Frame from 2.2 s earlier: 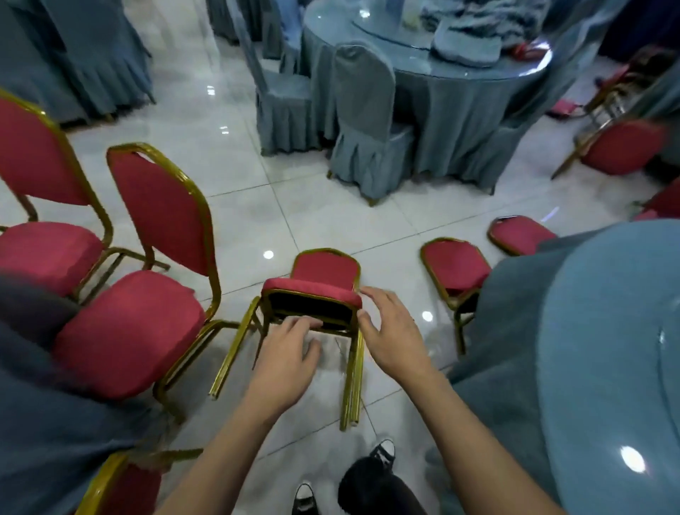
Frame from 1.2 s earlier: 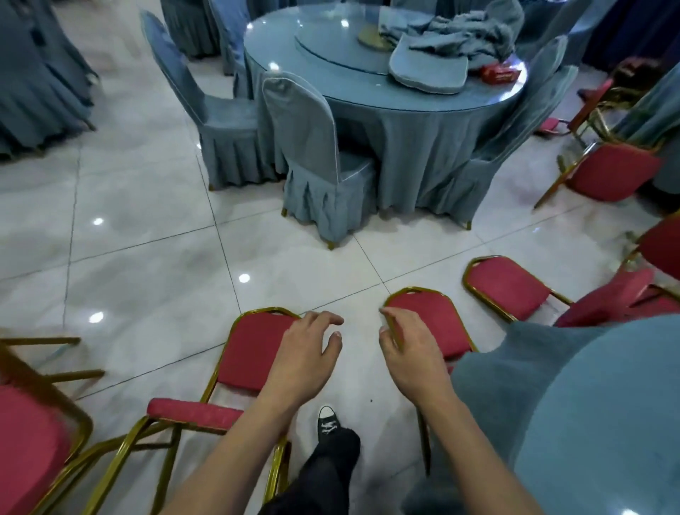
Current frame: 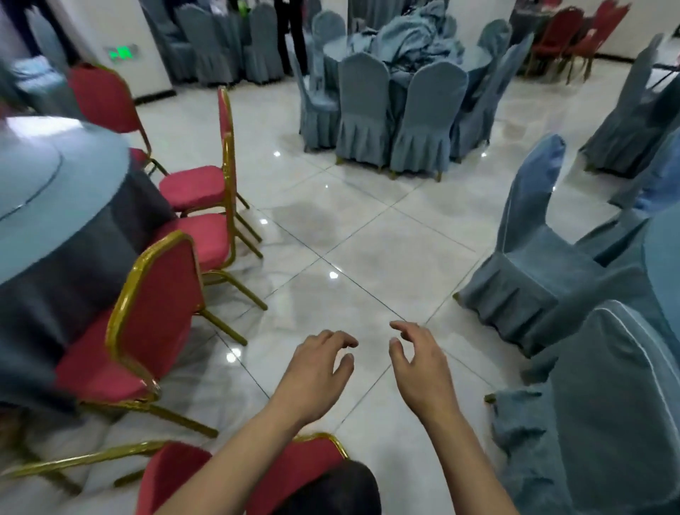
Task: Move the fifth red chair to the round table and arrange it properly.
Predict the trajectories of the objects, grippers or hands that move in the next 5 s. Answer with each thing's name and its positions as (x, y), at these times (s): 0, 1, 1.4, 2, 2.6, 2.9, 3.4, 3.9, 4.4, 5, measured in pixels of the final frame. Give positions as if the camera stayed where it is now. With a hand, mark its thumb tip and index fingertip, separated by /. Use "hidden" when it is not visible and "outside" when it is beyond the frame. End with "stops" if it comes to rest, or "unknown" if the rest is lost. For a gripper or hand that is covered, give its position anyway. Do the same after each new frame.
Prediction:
red chair with gold frame: (138, 329) (138, 329) (143, 331) (119, 324) (104, 314) (100, 308) (122, 303) stops
left hand: (348, 347)/(356, 336) (181, 233)/(176, 229) (122, 260)/(111, 268) (57, 266)/(48, 270) (37, 248)/(39, 260) (61, 237)/(68, 245) (182, 170)/(180, 170) (221, 138)/(219, 138) (225, 109)/(223, 109) (230, 91)/(220, 88)
right hand: (391, 335)/(386, 319) (215, 224)/(205, 219) (155, 234)/(151, 238) (111, 234)/(125, 247) (94, 227)/(98, 232) (107, 222)/(106, 226) (190, 161)/(184, 158) (223, 133)/(218, 128) (231, 105)/(226, 99) (226, 87)/(218, 81)

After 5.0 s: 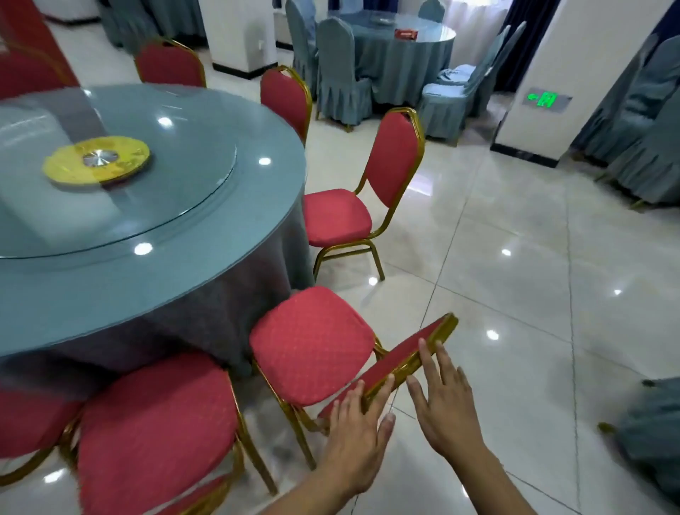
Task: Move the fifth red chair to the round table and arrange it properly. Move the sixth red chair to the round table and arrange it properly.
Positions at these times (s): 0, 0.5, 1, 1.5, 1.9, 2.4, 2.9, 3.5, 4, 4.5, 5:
red chair with gold frame: (159, 441) (159, 441) (159, 441) (159, 441) (153, 458) (176, 455) (207, 414) (192, 371) (195, 366) (200, 385) (200, 385)
red chair with gold frame: (335, 356) (342, 325) (349, 298) (351, 294) (351, 294) (351, 294) (351, 294) (351, 294) (351, 294) (351, 294) (342, 294)
left hand: (391, 406)/(385, 370) (416, 331)/(405, 314) (427, 269)/(412, 257) (317, 356)/(301, 337) outside outside outside/(54, 509) (96, 395)/(98, 383) (121, 402)/(124, 397) (279, 298)/(282, 296) (423, 261)/(419, 256)
right hand: (412, 373)/(425, 338) (426, 288)/(436, 265) (432, 238)/(434, 225) (365, 296)/(366, 272) outside outside (206, 480)/(213, 436) (210, 337)/(210, 320) (213, 338)/(218, 328) (326, 290)/(322, 266) (440, 249)/(435, 228)

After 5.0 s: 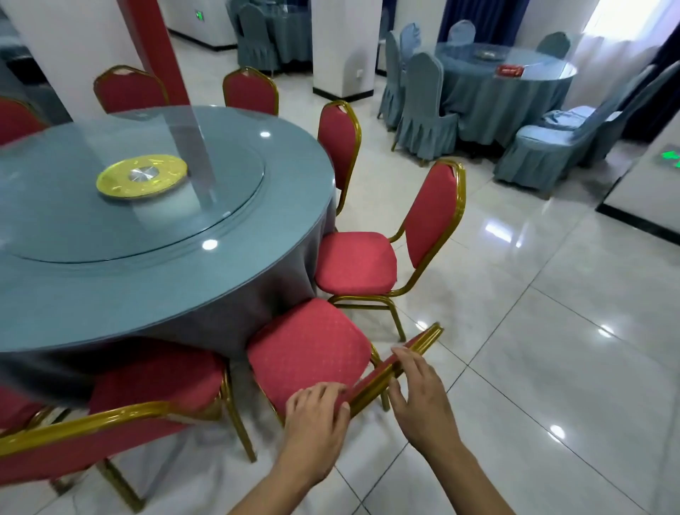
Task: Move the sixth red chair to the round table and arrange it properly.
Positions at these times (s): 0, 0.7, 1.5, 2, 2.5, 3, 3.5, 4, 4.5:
red chair with gold frame: (324, 361) (322, 360) (317, 338) (310, 344) stops
left hand: (347, 397)/(351, 384) (371, 354)/(364, 351) (389, 295)/(381, 296) (424, 229)/(413, 236) (440, 186)/(432, 180) (416, 149)/(410, 146) (401, 134)/(398, 130) (383, 117)/(377, 119) (351, 133)/(356, 133)
right hand: (391, 378)/(394, 347) (410, 303)/(393, 309) (405, 257)/(394, 263) (432, 230)/(424, 224) (441, 169)/(434, 158) (419, 138)/(411, 130) (402, 124)/(395, 117) (386, 103)/(380, 97) (339, 95)/(334, 97)

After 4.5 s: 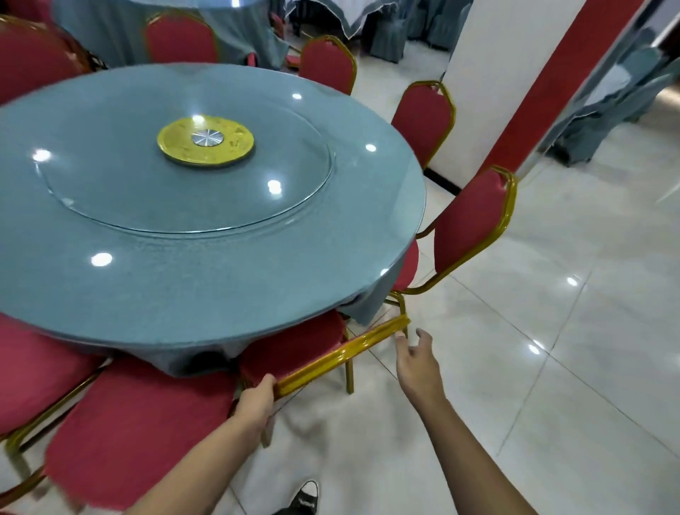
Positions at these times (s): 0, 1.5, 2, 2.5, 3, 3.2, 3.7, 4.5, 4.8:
red chair with gold frame: (37, 377) (37, 377) (37, 377) (37, 377) (37, 377) (37, 377) (37, 377) (37, 377) outside
red chair with gold frame: (138, 435) (138, 435) (138, 435) (138, 435) (112, 464) (111, 458) (139, 446) (155, 459) (155, 451)
red chair with gold frame: (308, 350) (358, 363) (333, 374) stops
left hand: (274, 380)/(280, 398) (357, 409)/(348, 410) outside outside outside outside outside outside outside
right hand: (399, 332)/(416, 328) (449, 317)/(459, 314) (347, 439)/(346, 421) outside outside outside outside outside outside

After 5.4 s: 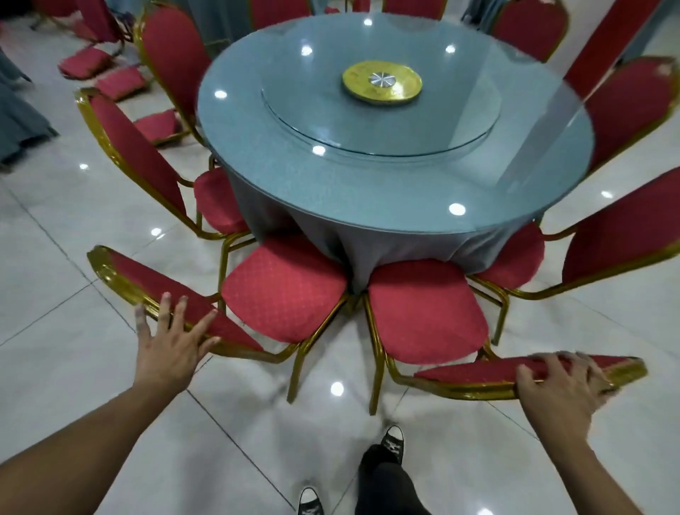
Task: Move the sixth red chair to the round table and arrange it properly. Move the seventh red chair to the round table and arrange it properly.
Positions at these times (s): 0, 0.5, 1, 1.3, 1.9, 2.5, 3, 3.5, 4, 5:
red chair with gold frame: (175, 175) (175, 175) (175, 175) (175, 175) (175, 175) (169, 159) (197, 177) (195, 176) (201, 169) (203, 186)
red chair with gold frame: (242, 297) (223, 300) (241, 301) (248, 295) (248, 295) (248, 295) (248, 295) (248, 295) (248, 295) (213, 281)
red chair with gold frame: (452, 329) (453, 332) (408, 312) stops
left hand: (210, 341)/(204, 308) (185, 340)/(181, 313) (139, 310)/(136, 314) (69, 281)/(87, 267) (21, 203)/(40, 186) (72, 115)/(78, 92) (88, 106)/(95, 103) (81, 105)/(90, 99) (84, 91)/(92, 85) (57, 255)/(75, 252)
right hand: (523, 375)/(529, 367) (532, 373)/(540, 372) (336, 312)/(340, 296) (215, 266)/(222, 252) (124, 209)/(133, 200) (117, 141)/(132, 148) (128, 154)/(133, 170) (126, 144)/(134, 155) (119, 130)/(135, 145) (111, 294)/(121, 298)

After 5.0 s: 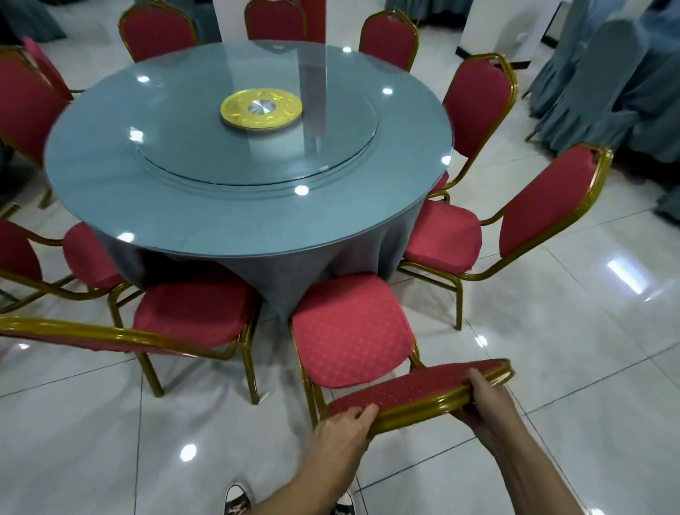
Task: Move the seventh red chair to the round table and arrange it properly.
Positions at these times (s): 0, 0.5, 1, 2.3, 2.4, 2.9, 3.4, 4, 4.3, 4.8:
red chair with gold frame: (367, 348) (347, 309) (344, 310) (342, 319) stops
red chair with gold frame: (487, 225) (487, 225) (487, 225) (462, 233) (460, 232) (439, 236) (439, 235) (411, 238) stops
left hand: (370, 432)/(377, 407) (349, 346)/(352, 337) (453, 300)/(451, 280) (615, 190)/(612, 162) (605, 199)/(613, 160) (569, 216)/(589, 174) (576, 209)/(594, 171) (590, 193)/(579, 194) (584, 204)/(570, 203) (516, 324)/(497, 318)
right hand: (459, 376)/(453, 377) (417, 299)/(422, 303) (483, 278)/(476, 299) (629, 156)/(619, 150) (621, 150)/(610, 149) (584, 158)/(573, 158) (587, 155)/(567, 165) (572, 170)/(561, 165) (552, 189)/(539, 182) (481, 276)/(467, 274)

